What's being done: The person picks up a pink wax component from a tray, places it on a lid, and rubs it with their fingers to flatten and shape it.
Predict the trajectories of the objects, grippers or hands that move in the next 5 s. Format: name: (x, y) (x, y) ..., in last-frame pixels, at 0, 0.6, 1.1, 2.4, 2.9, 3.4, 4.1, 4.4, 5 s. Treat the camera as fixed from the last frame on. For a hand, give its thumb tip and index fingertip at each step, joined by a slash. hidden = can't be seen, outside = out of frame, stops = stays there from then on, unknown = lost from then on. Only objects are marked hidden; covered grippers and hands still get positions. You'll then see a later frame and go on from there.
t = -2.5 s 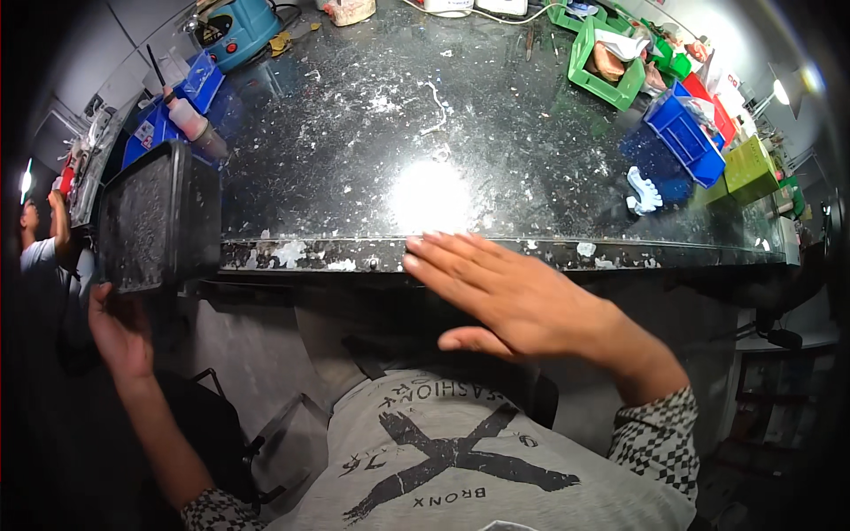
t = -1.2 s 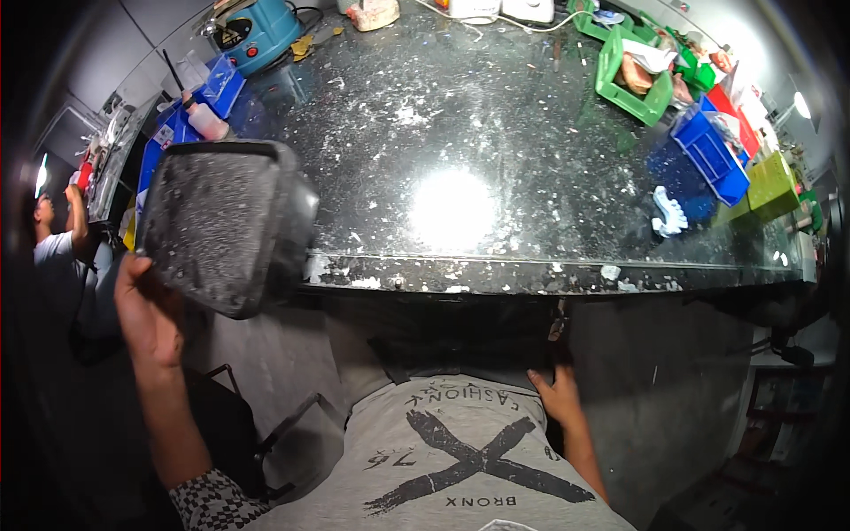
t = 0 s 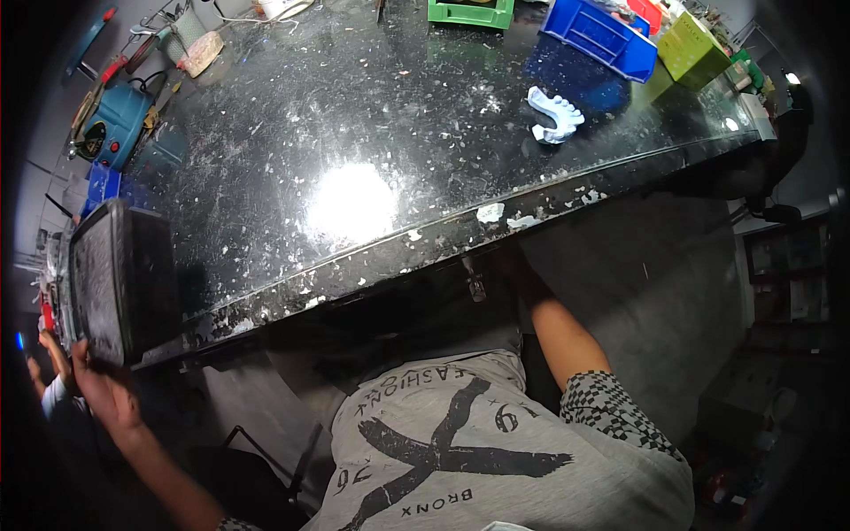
black plastic container: (143, 281) (202, 238) (262, 197) (262, 197) (265, 209) (291, 198) (286, 196) (282, 196) (272, 203)
black rectangular lid: (100, 281) (171, 238) (265, 162) (265, 162) (265, 166) (277, 161) (272, 168) (268, 174) (264, 178)
left hand: (81, 337)/(86, 322) (116, 299)/(116, 300) (151, 283)/(179, 274) (314, 409)/(304, 370) (243, 276)/(158, 154) (244, 269)/(212, 182) (242, 268)/(225, 211) (246, 274)/(228, 212) (244, 272)/(197, 180)
right hand: (485, 239)/(483, 222) (501, 245)/(501, 231) (445, 384)/(442, 347) (242, 256)/(188, 124) (246, 267)/(162, 172) (174, 284)/(167, 258) (162, 258)/(164, 235) (166, 258)/(164, 237) (160, 188)/(178, 167)

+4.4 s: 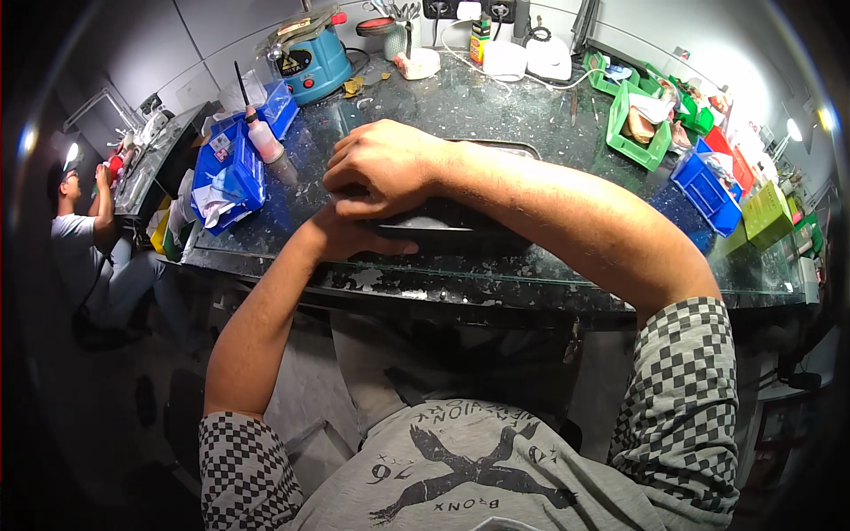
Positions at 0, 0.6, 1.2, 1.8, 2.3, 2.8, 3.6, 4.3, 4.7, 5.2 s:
black plastic container: (449, 219) (446, 220) (446, 211) (446, 214) (445, 205) (423, 196) (470, 208) (470, 208) (464, 210) (471, 211)
black rectangular lid: (449, 196) (445, 197) (448, 193) (443, 186) (437, 179) (417, 173) (466, 188) (466, 188) (461, 190) (448, 196)
metal air blow gun: (574, 345) (574, 345) (574, 345) (574, 345) (574, 345) (588, 400) (676, 343) (668, 337) stops
left hand: (404, 261)/(406, 206) (412, 257)/(394, 166) (410, 251)/(399, 167) (405, 239)/(396, 164) (380, 235)/(372, 161) (358, 230)/(350, 164) (354, 250)/(332, 125) (427, 266)/(389, 135) (439, 260)/(404, 142) (445, 260)/(420, 151)
right hand: (350, 206)/(356, 189) (368, 151)/(387, 146) (361, 149)/(379, 140) (360, 128)/(373, 116) (559, 372)/(581, 374) (590, 412)/(595, 393) (670, 336)/(666, 341) (531, 432)/(529, 392) (415, 188)/(384, 156) (437, 247)/(383, 151)

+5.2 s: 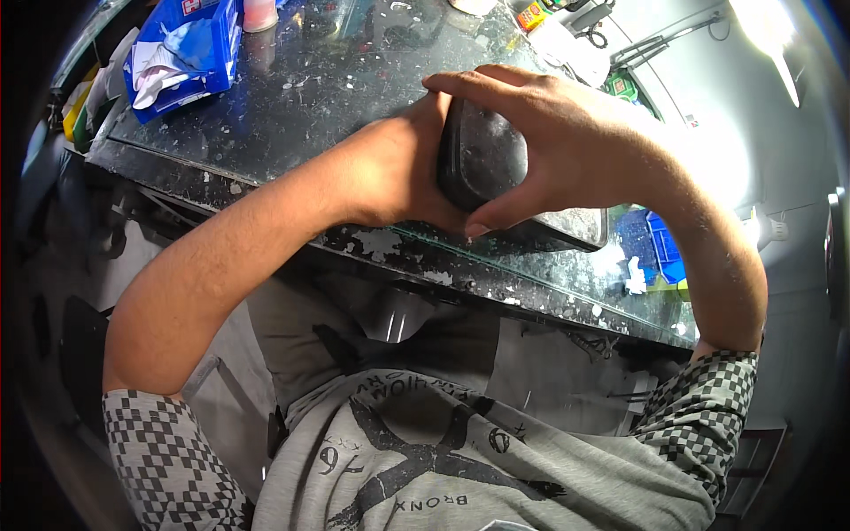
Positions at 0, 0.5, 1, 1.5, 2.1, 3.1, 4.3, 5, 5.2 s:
black plastic container: (518, 192) (514, 191) (520, 190) (502, 177) (510, 184) (512, 207) (515, 178) stops
black rectangular lid: (511, 170) (515, 162) (515, 163) (496, 145) (510, 158) (497, 190) (572, 132) stops
left hand: (469, 237)/(472, 94) (467, 230)/(469, 88) (457, 227)/(467, 79) (457, 219)/(459, 73) (454, 217)/(453, 73) (434, 233)/(458, 159) (282, 333)/(272, 300) (380, 335)/(366, 322) (397, 344)/(386, 347)
right hand: (478, 224)/(443, 76) (488, 206)/(450, 78) (486, 207)/(459, 84) (479, 223)/(499, 191) (517, 137)/(529, 122) (407, 146)/(433, 134) (697, 184)/(685, 188) (394, 355)/(399, 353) (410, 376)/(404, 372)

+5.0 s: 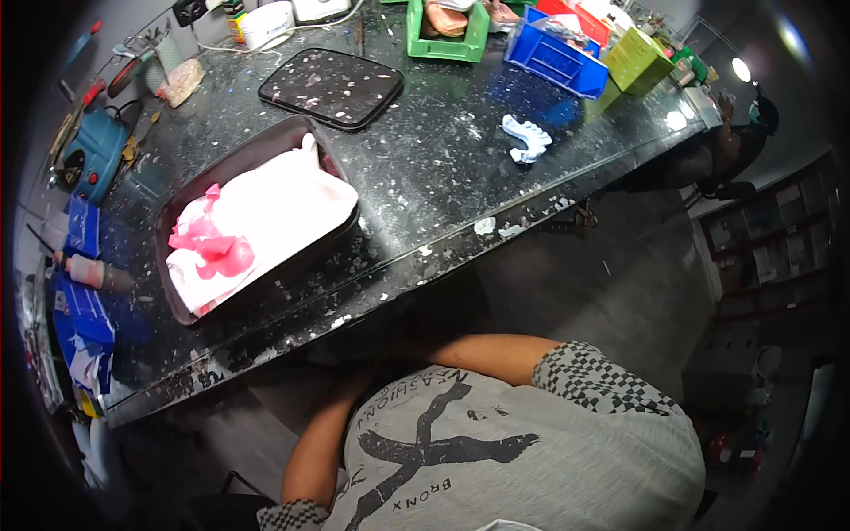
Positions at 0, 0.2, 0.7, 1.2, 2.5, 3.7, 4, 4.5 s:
black plastic container: (262, 223) (262, 223) (262, 223) (262, 223) (255, 218) (186, 221) stops
black rectangular lid: (331, 88) (331, 88) (331, 88) hidden hidden (307, 80) (318, 39) (364, 227)
pink wax piece: (226, 254) (226, 254) (226, 254) (234, 230) (282, 182) (528, 83) (523, 72) (407, 196)
left hand: (380, 359)/(370, 353) (388, 362)/(392, 365) (360, 367)/(346, 349) (357, 394)/(348, 382) (246, 282)/(192, 170) (350, 98)/(331, 69) outside (270, 216)/(267, 206)
right hand: (406, 365)/(415, 356) (417, 380)/(421, 374) (312, 231)/(285, 217) (242, 219)/(225, 200) (268, 179)/(276, 147) (521, 77)/(534, 82) (518, 51)/(505, 47) (389, 181)/(375, 183)

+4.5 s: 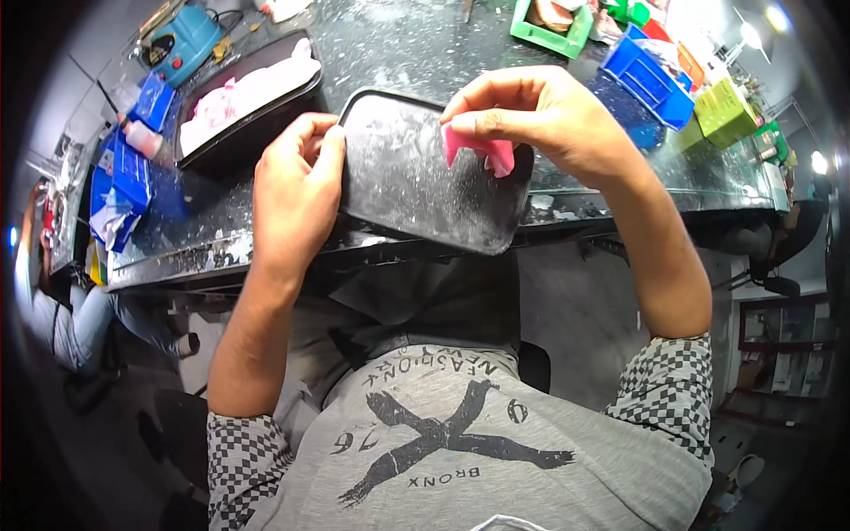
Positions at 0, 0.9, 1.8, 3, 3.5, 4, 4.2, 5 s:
black rectangular lid: (428, 173) (436, 189) (438, 337) (396, 288) (392, 287) (414, 286) (413, 281) (407, 199)
pink wax piece: (478, 146) (308, 90) stops
metal air blow gun: (608, 247) hidden (655, 288) (456, 304) (428, 286) (482, 310) (579, 309) (638, 250)
left hand: (340, 130)/(340, 122) (379, 189)/(318, 131) (400, 341)/(402, 333) (380, 259)/(379, 262) (373, 257)/(374, 259) (377, 270)/(375, 259) (412, 307)/(424, 291) (327, 171)/(280, 126)
right hand: (466, 123)/(451, 125) (303, 41)/outside (656, 287)/(655, 270) (444, 315)/(449, 300) (415, 301)/(425, 289) (468, 328)/(474, 311) (579, 331)/(567, 299) (641, 245)/(644, 236)

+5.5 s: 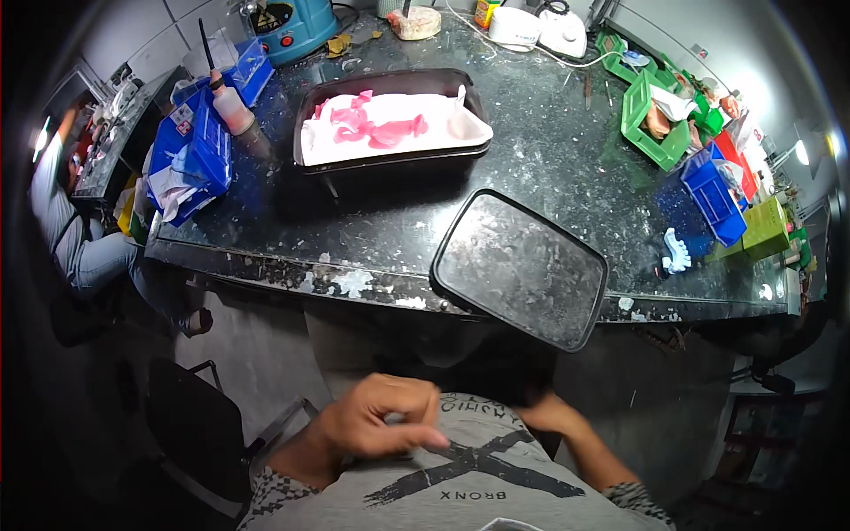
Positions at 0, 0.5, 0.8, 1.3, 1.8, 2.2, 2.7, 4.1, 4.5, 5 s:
black rectangular lid: (519, 268) (519, 268) (519, 268) (519, 268) (519, 268) (519, 268) (534, 283) (533, 269) stops
pink wax piece: (396, 131) (396, 131) (393, 132) (530, 211) (525, 245) (482, 220) (492, 218) (445, 205) (548, 288) (499, 251)
left hand: (445, 450)/(427, 451) outside/(521, 529) (434, 483)/(472, 450) (452, 448)/(473, 439) (498, 252)/(491, 226) (471, 218)/(469, 211) (486, 223)/(477, 217) (434, 213)/(436, 199) (551, 269)/(555, 235) (483, 262)/(499, 227)
right hand: (513, 406)/(517, 394) (412, 121)/(426, 101) (416, 132)/(421, 115) (514, 168)/(516, 196) (535, 243)/(502, 226) (485, 337)/(528, 218) (543, 425)/(537, 358) (636, 319)/(606, 338) (522, 390)/(522, 372) (520, 366)/(530, 359)

